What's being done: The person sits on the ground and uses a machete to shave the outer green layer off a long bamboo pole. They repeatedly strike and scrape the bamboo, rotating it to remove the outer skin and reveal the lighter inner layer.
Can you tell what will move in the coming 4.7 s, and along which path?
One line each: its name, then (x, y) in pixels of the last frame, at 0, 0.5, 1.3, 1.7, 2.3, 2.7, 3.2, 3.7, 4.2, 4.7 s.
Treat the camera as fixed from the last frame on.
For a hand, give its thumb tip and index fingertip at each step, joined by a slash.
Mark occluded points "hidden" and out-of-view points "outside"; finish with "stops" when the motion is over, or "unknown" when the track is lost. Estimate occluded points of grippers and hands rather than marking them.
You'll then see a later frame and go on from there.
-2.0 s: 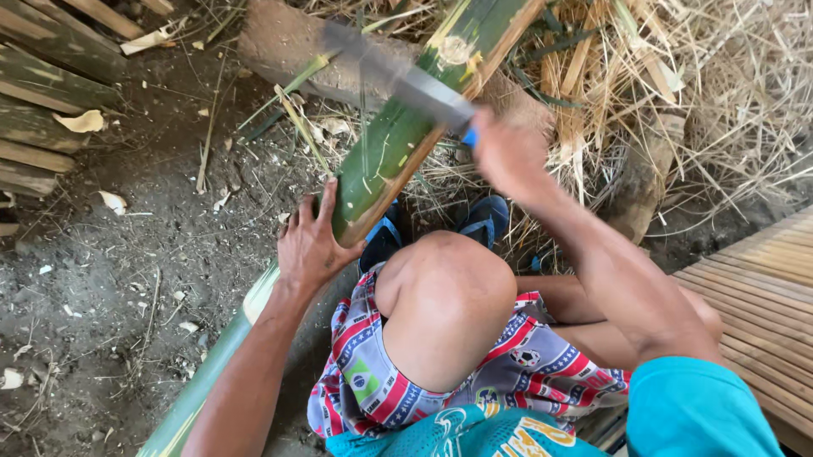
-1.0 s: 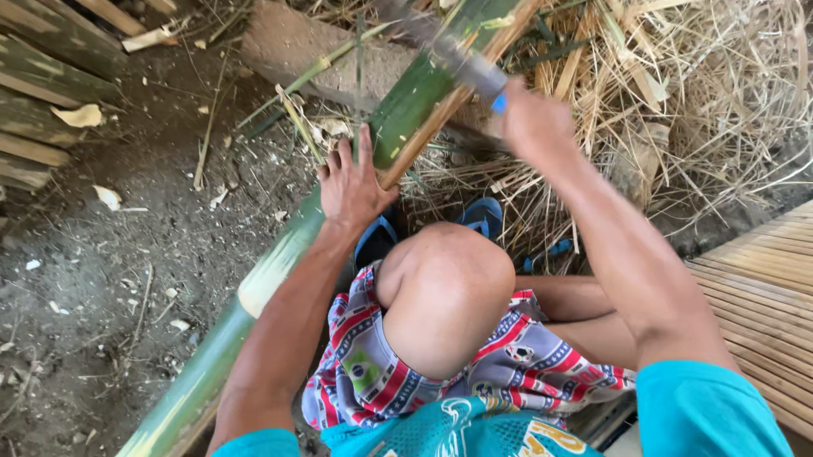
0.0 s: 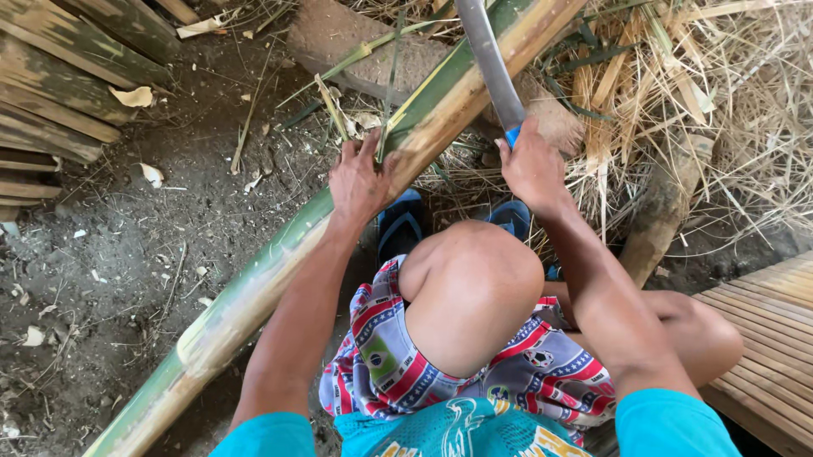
machete with blue handle: (493, 70) (486, 67) (488, 63) (526, 53) (493, 67) (547, 54) (578, 35) (515, 32) (573, 19) (524, 26)
long green bamboo pole: (328, 218) (336, 209) (361, 192) (359, 192) (377, 191) (369, 194) (375, 192) (378, 181) stops
left hand: (399, 154)/(378, 124) (313, 55)/(292, 39) (441, 152)/(411, 84) (410, 197)/(380, 122) (413, 190)/(385, 128) (388, 217)/(353, 148) (383, 220)/(350, 150) stops
right hand: (501, 141)/(527, 131) (498, 146)/(524, 138) (494, 142)/(518, 137) (523, 136)/(550, 128) (517, 146)/(536, 126) (536, 100)/(540, 100) (562, 73)/(573, 72) (529, 89)/(529, 79) (555, 58)/(568, 49) (533, 86)/(535, 73)

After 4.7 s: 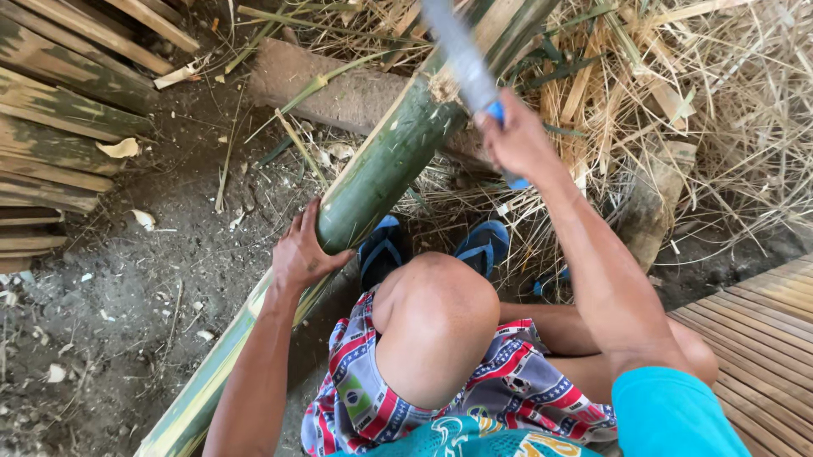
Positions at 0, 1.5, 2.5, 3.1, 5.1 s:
machete with blue handle: (467, 66) (374, 144) (415, 132) (448, 189) (415, 126)
long green bamboo pole: (343, 222) (270, 274) stops
thin green bamboo strip: hidden hidden hidden (336, 170) (366, 11)
left hand: (349, 258)/(310, 198) (352, 172)/(344, 172) (288, 99)/(297, 102) (294, 140)/(301, 135) (330, 23)/outside
right hand: (483, 123)/(485, 109) (422, 192)/(429, 174) (458, 182)/(475, 165) (505, 218)/(515, 202) (460, 185)/(474, 173)

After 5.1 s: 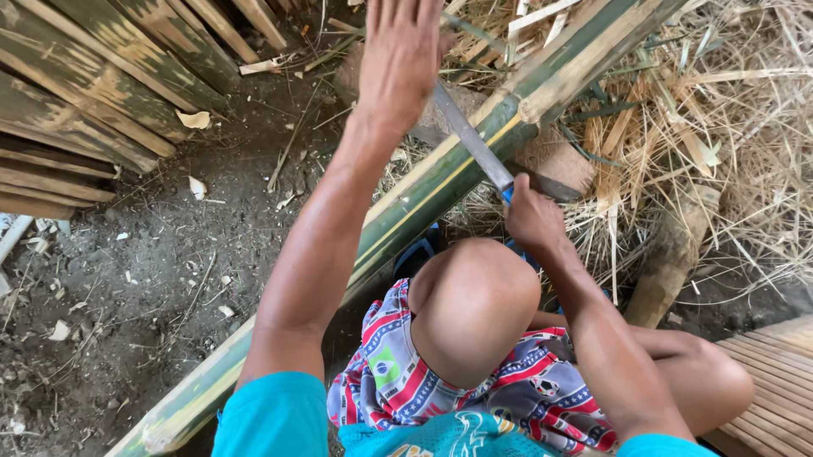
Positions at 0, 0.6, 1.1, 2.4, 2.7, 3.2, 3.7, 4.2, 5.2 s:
machete with blue handle: (475, 143) (523, 111) (501, 114) (478, 151) (518, 114) (601, 107) (435, 178) (495, 101) (527, 101)
long green bamboo pole: (387, 226) (398, 233) (398, 230) (409, 226) (407, 227) (405, 229) (408, 227) (403, 230) (412, 216)
left hand: (441, 38)/outside (430, 247)/(397, 182) (429, 244)/(398, 186) (433, 245)/(403, 187) (436, 250)/(409, 186) (420, 237)/(402, 191) (429, 245)/(396, 187) (426, 242)/(393, 185) (423, 240)/(391, 183)
right hand: (508, 202)/(522, 193) (536, 182)/(557, 174) (536, 179)/(543, 173) (539, 185)/(546, 183) (578, 166)/(583, 155) (609, 168)/(617, 164) (506, 189)/(514, 185) (542, 156)/(546, 148) (550, 178)/(563, 165)

